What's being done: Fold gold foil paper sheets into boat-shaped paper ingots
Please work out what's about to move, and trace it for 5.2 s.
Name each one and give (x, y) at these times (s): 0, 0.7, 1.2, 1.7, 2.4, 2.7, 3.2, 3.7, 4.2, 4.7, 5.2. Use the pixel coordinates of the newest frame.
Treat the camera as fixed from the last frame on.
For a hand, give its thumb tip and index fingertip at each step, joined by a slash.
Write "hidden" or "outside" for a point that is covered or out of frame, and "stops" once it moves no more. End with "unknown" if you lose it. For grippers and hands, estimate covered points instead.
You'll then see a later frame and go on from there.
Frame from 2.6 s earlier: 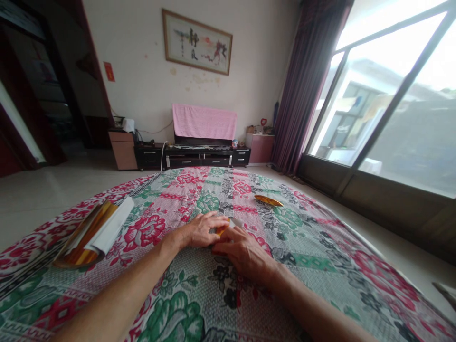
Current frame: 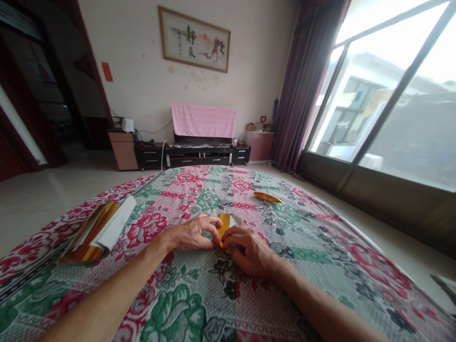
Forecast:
left hand: (213, 247)/(219, 246) (221, 239)/(220, 241) stops
right hand: (237, 250)/(223, 252) (241, 255)/(225, 256) (242, 256)/(227, 258) (241, 255)/(227, 258) (242, 256)/(229, 260) (241, 256)/(229, 260) (243, 257)/(225, 255) (242, 257)/(224, 256) stops

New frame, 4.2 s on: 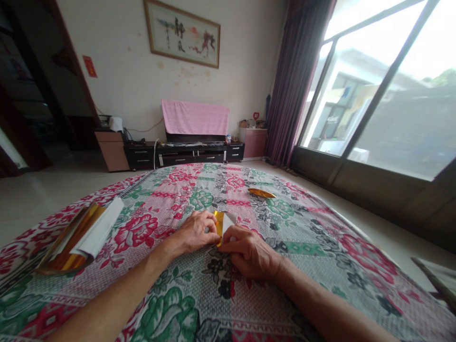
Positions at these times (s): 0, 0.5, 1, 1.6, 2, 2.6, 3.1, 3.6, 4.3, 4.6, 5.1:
left hand: (219, 238)/(214, 238) (218, 237)/(215, 235) (218, 236)/(213, 237) (217, 236)/(213, 235) (216, 233)/(214, 233) (213, 230)/(214, 233) (216, 240)/(214, 233) (210, 233)/(214, 233) (208, 229)/(213, 232) (216, 239)/(216, 240) (215, 234)/(217, 235)
right hand: (237, 254)/(218, 255) (236, 255)/(219, 257) (234, 253)/(217, 258) (235, 255)/(218, 258) (235, 254)/(218, 258) (236, 255)/(218, 258) (236, 256)/(218, 258) (235, 255)/(217, 257) (236, 255)/(217, 254) (243, 252)/(222, 243) (237, 240)/(225, 240)

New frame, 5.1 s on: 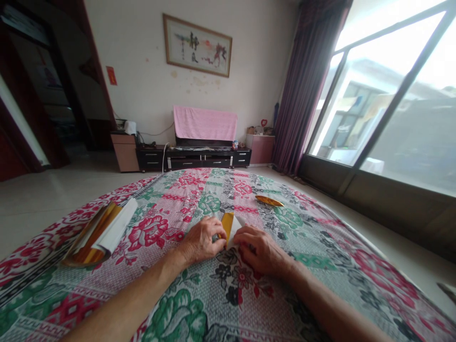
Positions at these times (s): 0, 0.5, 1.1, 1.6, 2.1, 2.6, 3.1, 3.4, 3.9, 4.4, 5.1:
left hand: (223, 239)/(225, 240) (224, 241)/(225, 240) (224, 242)/(226, 241) (224, 241)/(227, 240) (223, 242)/(226, 239) (223, 241)/(226, 242) (223, 242)/(227, 242) (222, 243)/(225, 243) (226, 244)/(227, 253) (224, 244)/(228, 250) (219, 247)/(228, 252)
right hand: (245, 247)/(233, 246) (237, 239)/(232, 243) stops

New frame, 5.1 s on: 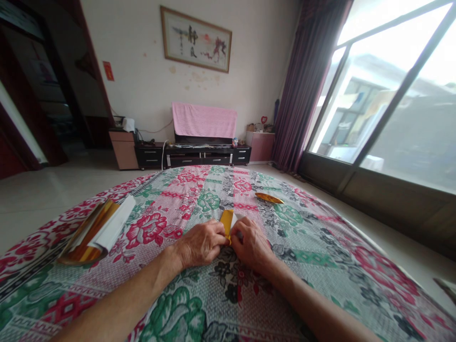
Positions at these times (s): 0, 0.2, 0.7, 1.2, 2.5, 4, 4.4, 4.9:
partly folded gold foil sheet: (227, 225) (227, 225) (227, 226) (228, 226) (228, 225) (229, 225) (226, 230) (220, 233)
left hand: (218, 245)/(228, 249) (219, 246)/(227, 249) (220, 247)/(225, 251) (218, 247)/(226, 250) (220, 249)/(227, 251) (214, 236)/(228, 231) (223, 239)/(222, 242) (202, 231)/(209, 238)
right hand: (235, 236)/(233, 237) (235, 236)/(233, 237) (240, 239)/(232, 233) (243, 237)/(233, 242) (236, 241)/(226, 243) (234, 240)/(227, 242) (229, 248)/(231, 244) (239, 240)/(232, 241)

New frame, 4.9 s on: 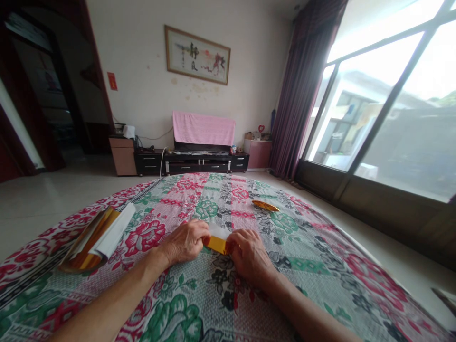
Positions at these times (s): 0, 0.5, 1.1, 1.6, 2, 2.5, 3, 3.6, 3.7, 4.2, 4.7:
partly folded gold foil sheet: (217, 240) (220, 244) (220, 248) (221, 243) (224, 247) stops
left hand: (199, 239)/(206, 246) (207, 246)/(216, 253) (204, 254)/(217, 258) (203, 255)/(216, 260) (205, 255)/(215, 259) (208, 260)/(221, 264) (209, 260)/(220, 265) (208, 262)/(217, 266) (209, 261)/(218, 266) (211, 260)/(214, 264) (211, 258)/(211, 264)
right hand: (235, 247)/(229, 248) (233, 250)/(225, 248) (233, 263)/(224, 260) (220, 261)/(218, 266) (233, 266)/(228, 271) (236, 269)/(228, 270) (234, 263)/(230, 269) (234, 255)/(233, 262) stops

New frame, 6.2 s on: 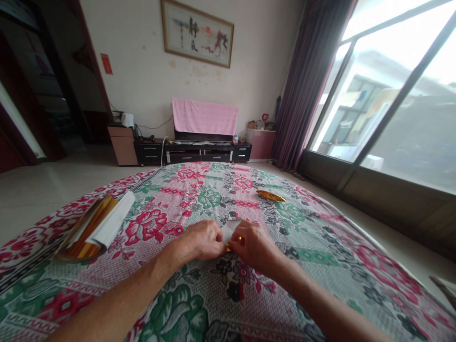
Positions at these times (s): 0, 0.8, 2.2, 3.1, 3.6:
left hand: (220, 247)/(215, 253) (219, 248)/(215, 253) (221, 248)/(227, 251) (232, 246)/(222, 249) (223, 246)/(224, 247)

